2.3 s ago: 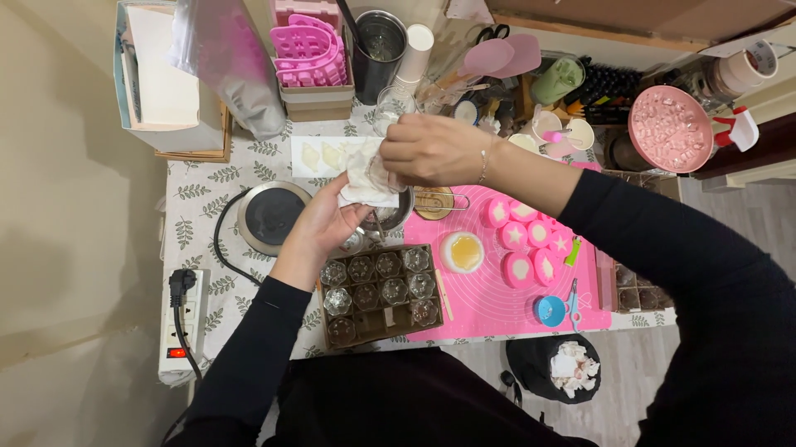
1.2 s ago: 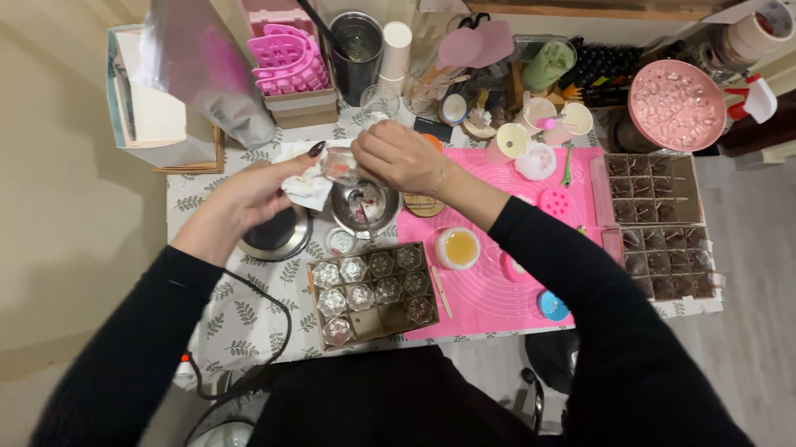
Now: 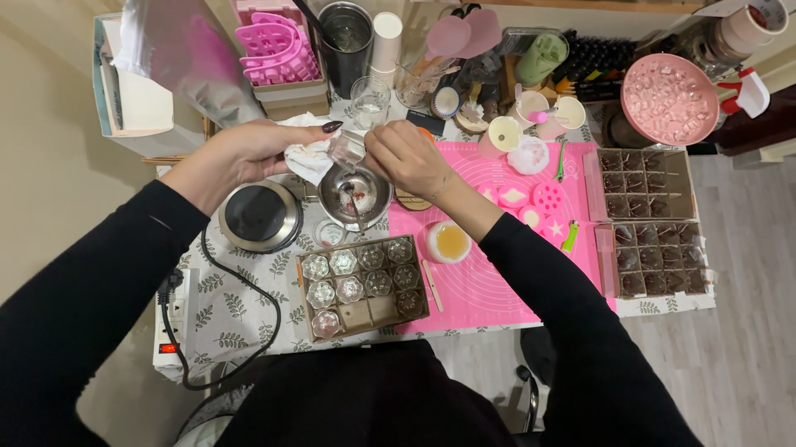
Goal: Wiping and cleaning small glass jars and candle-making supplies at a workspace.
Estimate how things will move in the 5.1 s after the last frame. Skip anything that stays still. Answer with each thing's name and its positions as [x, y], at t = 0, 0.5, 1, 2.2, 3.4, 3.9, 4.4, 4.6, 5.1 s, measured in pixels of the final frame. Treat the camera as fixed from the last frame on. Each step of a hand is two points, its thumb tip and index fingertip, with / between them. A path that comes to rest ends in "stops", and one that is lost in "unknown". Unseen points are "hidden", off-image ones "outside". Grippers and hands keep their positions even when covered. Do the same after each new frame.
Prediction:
white paper tissue: [307, 154] [308, 146] [307, 144] [361, 171] [256, 246] [260, 242] [259, 257] [270, 268] [269, 304]
small glass cup: [347, 149] [350, 144] [351, 143] [338, 130] [381, 167] [423, 221] [461, 248] [468, 271] [470, 285]
left hand: [324, 134]/[327, 139] [325, 127]/[329, 133] [328, 127]/[328, 132] [343, 169]/[356, 153] [239, 259]/[254, 242] [239, 254]/[256, 241] [243, 269]/[255, 255] [255, 279]/[266, 262] [260, 319]/[263, 296]
right hand: [369, 153]/[367, 137] [373, 147]/[372, 132] [373, 150]/[372, 134] [356, 135]/[361, 126] [397, 161]/[407, 160] [435, 219]/[445, 219] [472, 244]/[486, 249] [479, 268]/[491, 269] [478, 282]/[486, 283]

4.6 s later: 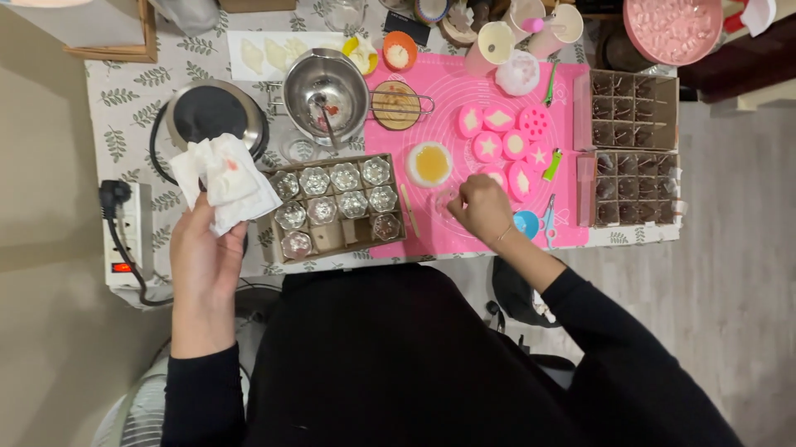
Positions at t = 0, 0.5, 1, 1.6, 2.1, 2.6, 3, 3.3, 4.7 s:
white paper tissue: [225, 181] [225, 221] [171, 249] [121, 207] [126, 229] [115, 231] [133, 217] [174, 194] [218, 203]
small glass cup: [444, 204] [445, 220] [433, 230] stops
small glass cup: [296, 245] [296, 245] [296, 245] [295, 246] [190, 104] [184, 99] [172, 108] stops
left hand: [206, 191]/[221, 176] [214, 235]/[217, 213] [156, 271]/[163, 245] [94, 222]/[114, 202] [97, 245]/[119, 228] [85, 247]/[106, 228] [108, 229]/[132, 212] [147, 202]/[172, 189] [194, 211]/[214, 202]
right hand: [456, 200]/[468, 202] [453, 217]/[461, 219] [319, 241]/[318, 231] [308, 231]/[312, 228] [215, 89]/[224, 90] [211, 82]/[222, 82] [354, 139]/[359, 124] [417, 233]/[416, 225] [401, 219]/[408, 211]

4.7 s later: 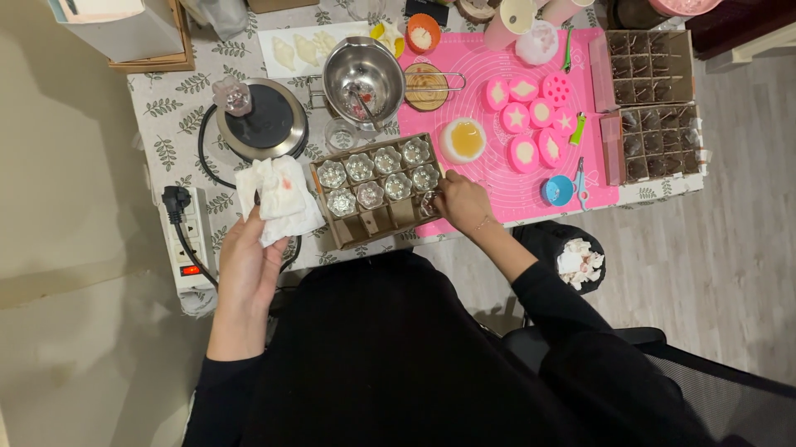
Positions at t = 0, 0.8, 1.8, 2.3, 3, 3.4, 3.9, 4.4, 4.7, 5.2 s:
white paper tissue: [280, 197] [315, 165] outside outside outside outside outside outside [362, 33] [364, 60]
small glass cup: [430, 204] outside outside outside outside outside outside outside [382, 11] outside
left hand: [260, 206]/[275, 197] [295, 168]/[321, 163] outside outside outside outside outside outside [355, 10]/[367, 14] [349, 41]/[362, 51]
right hand: [439, 198]/[444, 191] outside outside outside outside outside [426, 7]/outside [415, 0]/outside [398, 20]/[401, 1] [419, 5]/outside

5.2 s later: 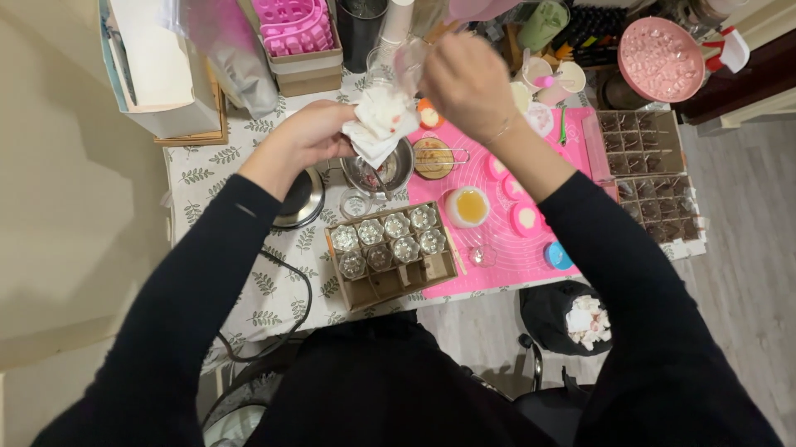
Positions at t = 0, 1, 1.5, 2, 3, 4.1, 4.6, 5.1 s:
white paper tissue: [379, 124] [449, 211] [498, 226] [537, 241] [506, 241] [498, 277] [506, 257] [545, 244]
small glass cup: [410, 65] [510, 248] [523, 241] [523, 241] [523, 241] [520, 237] [528, 240] [559, 239]
small torn piece of tissue: hidden hidden hidden hidden [533, 233] [525, 235] [530, 237] [569, 238]
left hand: [367, 110]/[378, 117] [433, 209]/[444, 207] [481, 230]/[488, 227] [522, 240]/[523, 240] [501, 240]/[501, 241] [496, 274]/[499, 277] [504, 250]/[509, 246] [541, 236]/[544, 224]
right hand: [427, 84]/[431, 72] [517, 252]/[527, 254] [569, 223]/[564, 216] [576, 240]/[563, 241] [528, 254]/[533, 235] [527, 249]/[525, 239] [539, 237]/[540, 244] [583, 247]/[573, 245]

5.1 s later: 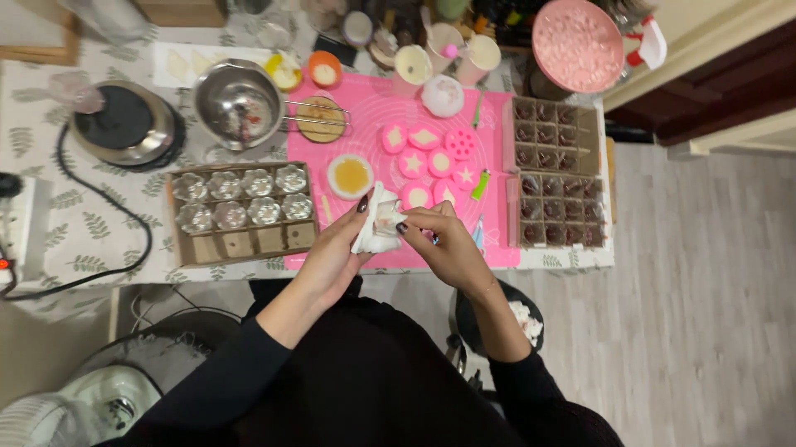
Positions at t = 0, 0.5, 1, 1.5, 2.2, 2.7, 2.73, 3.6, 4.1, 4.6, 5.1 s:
white paper tissue: [372, 223] [266, 233] [196, 210] [152, 200] [144, 187] [122, 162] [122, 164] [162, 208] [151, 207] [157, 204] [101, 197]
small glass cup: [387, 220] [277, 232] [204, 210] [151, 204] [162, 188] [150, 178] [148, 180] [157, 203] [156, 203] [154, 202] [143, 183]
left hand: [361, 213]/[380, 203] [248, 226]/[278, 216] [170, 213]/[199, 195] [125, 198]/[164, 185] [122, 188]/[160, 171] [90, 173]/[126, 138] [90, 171]/[130, 139] [138, 200]/[175, 203] [138, 212]/[166, 188] [132, 199]/[165, 199] [93, 218]/[101, 161]
right hand: [405, 230]/[399, 227] [288, 254]/[276, 240] [211, 228]/[200, 212] [153, 215]/[132, 195] [174, 202]/[175, 193] [163, 191]/[154, 188] [158, 192]/[151, 188] [151, 204]/[141, 190] [167, 211]/[170, 211] [151, 212]/[148, 201] [166, 213]/[165, 222]

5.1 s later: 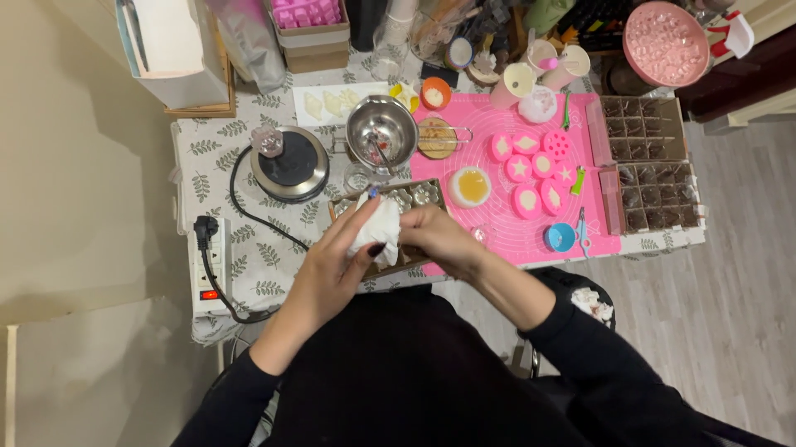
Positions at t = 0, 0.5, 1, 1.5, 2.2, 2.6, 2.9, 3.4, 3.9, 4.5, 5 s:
white paper tissue: [377, 228] [357, 217] [348, 179] [368, 192] [320, 218] [251, 236] [265, 244] [267, 243] [253, 249] [231, 272] [247, 246]
small glass cup: [373, 214] [369, 197] [366, 180] [348, 194] [327, 212] [256, 225] [270, 231] [271, 227] [254, 234] [232, 258] [248, 233]
small glass cup: hidden hidden [379, 229] [379, 229] [379, 229] [379, 229] [379, 229] [380, 234] [362, 214] [294, 140] [296, 143]
small torn piece of tissue: hidden hidden hidden hidden [327, 204] [255, 215] [270, 222] [270, 218] [252, 225] [230, 248] [247, 223]
left hand: [375, 246]/[372, 199] [353, 230]/[356, 200] [337, 177]/[354, 163] [369, 199]/[370, 173] [298, 213]/[330, 193] [233, 235]/[261, 208] [250, 243]/[278, 217] [251, 239]/[279, 213] [232, 249]/[263, 221] [207, 272]/[240, 243] [229, 243]/[256, 218]
right hand: [388, 237]/[383, 245] [376, 231]/[371, 221] [370, 192]/[365, 179] [382, 200]/[378, 202] [378, 207]/[372, 204] [393, 228]/[393, 221] [383, 222]/[386, 213] [399, 226]/[400, 227] [376, 207]/[387, 206] [307, 133]/[329, 132] [504, 184]/[501, 186]

